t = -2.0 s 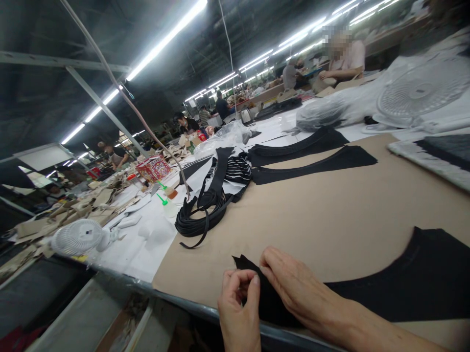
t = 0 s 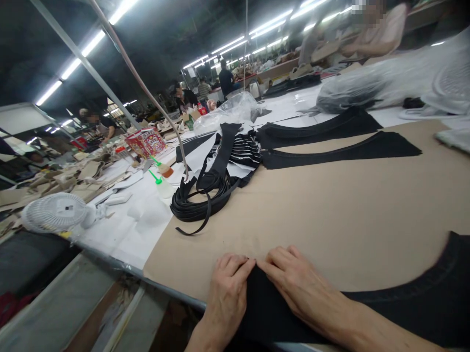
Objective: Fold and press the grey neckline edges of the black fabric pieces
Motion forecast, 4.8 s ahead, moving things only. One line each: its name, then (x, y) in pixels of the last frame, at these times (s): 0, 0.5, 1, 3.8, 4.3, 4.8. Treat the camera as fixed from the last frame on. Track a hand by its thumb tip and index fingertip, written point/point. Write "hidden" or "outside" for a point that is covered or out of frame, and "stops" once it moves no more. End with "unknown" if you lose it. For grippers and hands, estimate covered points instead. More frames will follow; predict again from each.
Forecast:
black curved fabric piece: (382, 311) (378, 319) (383, 318) (367, 318) (370, 309) (392, 320)
left hand: (244, 270)/(259, 261) (241, 278)/(252, 259) (240, 279)/(254, 262) unknown
right hand: (273, 275)/(257, 272) (284, 294)/(256, 280) (282, 287)/(253, 272) outside/(463, 265) outside/(460, 300) outside/(446, 279)

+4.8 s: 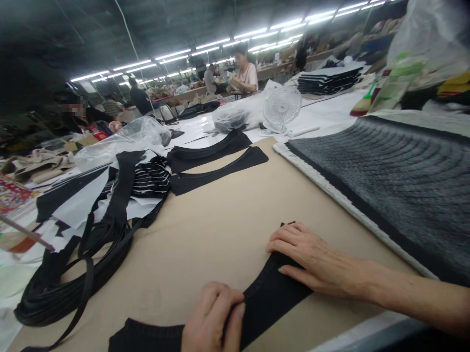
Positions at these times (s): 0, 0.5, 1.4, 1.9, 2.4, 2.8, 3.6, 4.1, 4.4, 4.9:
black curved fabric piece: (246, 318) (275, 301) (286, 297) (283, 297) (281, 298) (288, 296) (281, 298) (290, 297) (288, 296) (283, 299)
right hand: (284, 267)/(269, 258) (295, 274)/(280, 275) (296, 274)/(284, 277) (295, 275)/(280, 274) (295, 275)/(279, 272) (295, 275)/(286, 279) (296, 276)/(280, 272) (296, 276)/(287, 279) (295, 275)/(284, 276) (297, 275)/(282, 274)

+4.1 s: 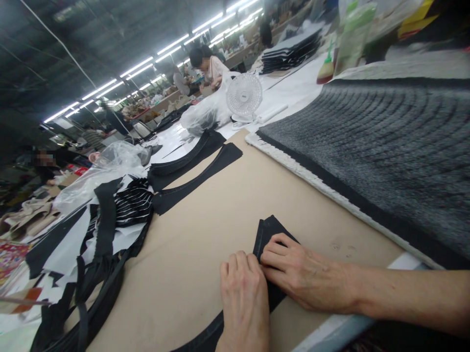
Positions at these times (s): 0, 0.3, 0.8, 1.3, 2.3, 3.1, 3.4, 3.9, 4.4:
black curved fabric piece: (270, 298) (268, 298) (262, 302) (263, 304) (262, 306) (249, 317) (250, 318) stops
left hand: (243, 270)/(254, 271) (241, 277)/(255, 274) (239, 267)/(250, 273) (244, 268)/(253, 275) (247, 268)/(251, 273) (234, 273)/(247, 263) (233, 293)/(251, 266) (231, 285)/(248, 261) (234, 286)/(249, 263)
right hand: (272, 275)/(265, 279) (271, 274)/(262, 277) (272, 274)/(259, 276) (271, 276)/(255, 275) (271, 277)/(260, 278) (271, 276)/(265, 281) (270, 277)/(260, 279) (271, 276)/(259, 279) (274, 270)/(259, 270)

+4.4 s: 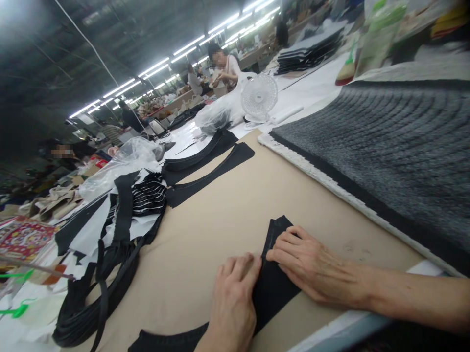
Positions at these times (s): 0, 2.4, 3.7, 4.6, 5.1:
black curved fabric piece: (257, 308) (211, 244) (220, 172) stops
right hand: (283, 264)/(269, 264) (257, 192)/(250, 198) outside unknown

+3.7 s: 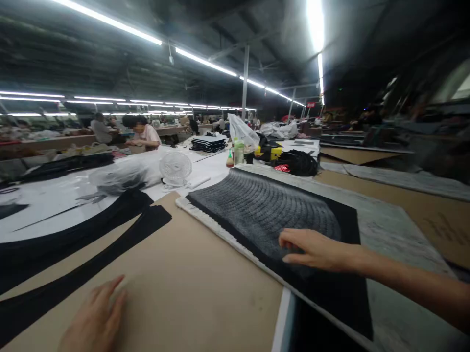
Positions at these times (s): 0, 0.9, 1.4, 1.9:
black curved fabric piece: (349, 235) (382, 235) (384, 223) (389, 197)
left hand: (117, 294)/(122, 281) (304, 308)/(313, 279) (311, 302)/(313, 284) (225, 304)/(225, 266)
right hand: (286, 258)/(285, 251) (350, 264)/(355, 267) unknown

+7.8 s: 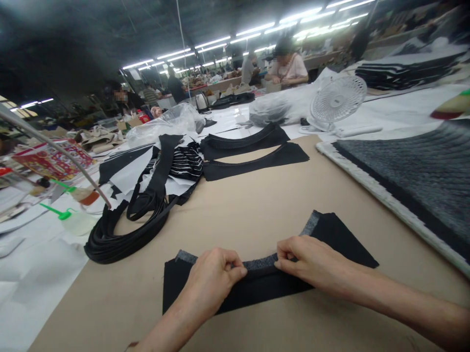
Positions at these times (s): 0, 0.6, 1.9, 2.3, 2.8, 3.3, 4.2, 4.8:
narrow black strip: (261, 273) (261, 267) (262, 269) (262, 270) (269, 269) (271, 266) (277, 264) (276, 264)
left hand: (243, 271)/(242, 282) (238, 266)/(241, 276) (240, 264)/(241, 275) (239, 264)/(247, 260) (255, 277)/(266, 268) (268, 278)/(277, 270) (268, 277)/(284, 264) (270, 276)/(281, 264)
right hand: (282, 261)/(292, 271) (282, 257)/(290, 268) (279, 255)/(287, 264) (280, 257)/(285, 261) (282, 258)/(287, 260) unknown

